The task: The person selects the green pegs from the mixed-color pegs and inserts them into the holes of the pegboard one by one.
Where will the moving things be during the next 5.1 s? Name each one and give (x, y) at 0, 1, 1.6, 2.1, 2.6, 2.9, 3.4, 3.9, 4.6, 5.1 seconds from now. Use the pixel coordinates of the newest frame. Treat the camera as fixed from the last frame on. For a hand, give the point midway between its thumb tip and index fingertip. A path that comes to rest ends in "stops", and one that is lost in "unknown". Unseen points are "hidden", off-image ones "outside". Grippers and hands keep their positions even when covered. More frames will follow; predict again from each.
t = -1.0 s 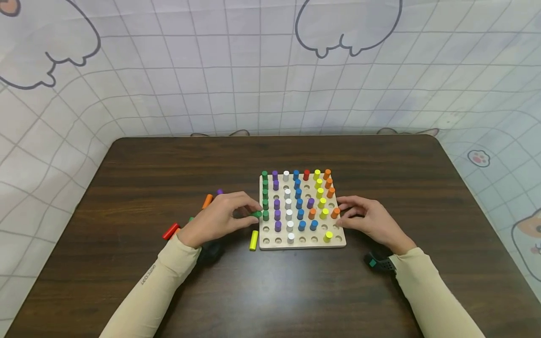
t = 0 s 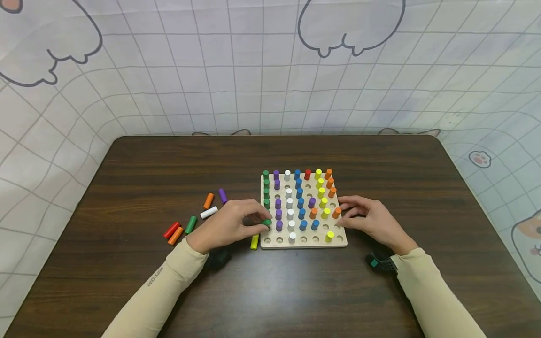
left hand: (268, 224) (269, 226) (269, 227) (268, 226) (266, 224) (262, 220) (237, 207) (215, 207) (201, 209) (199, 214)

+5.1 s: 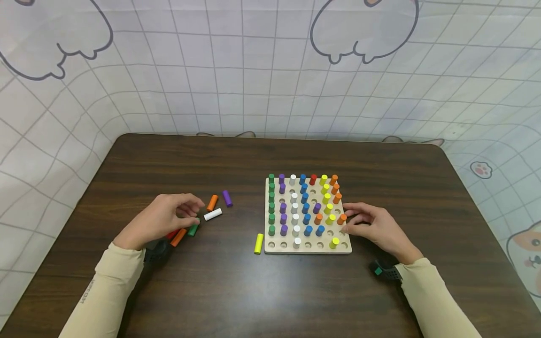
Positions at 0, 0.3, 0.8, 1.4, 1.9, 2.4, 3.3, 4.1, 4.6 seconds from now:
green peg: (194, 228) (194, 227) (194, 222) (197, 218) (195, 216) (197, 212) (216, 206) (236, 207) (251, 211)
left hand: (203, 215) (203, 217) (204, 216) (203, 217) (200, 215) (200, 210) (218, 207) (237, 207) (251, 212)

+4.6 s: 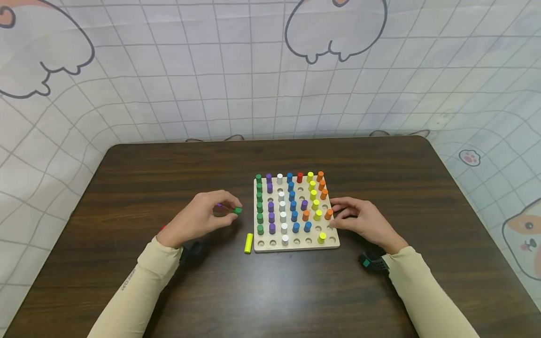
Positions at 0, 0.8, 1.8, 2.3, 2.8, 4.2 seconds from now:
green peg: (237, 210) (251, 218) (256, 228) (259, 234) (261, 240) (260, 242)
left hand: (239, 212) (252, 219) (256, 229) (259, 235) (262, 240) (236, 220)

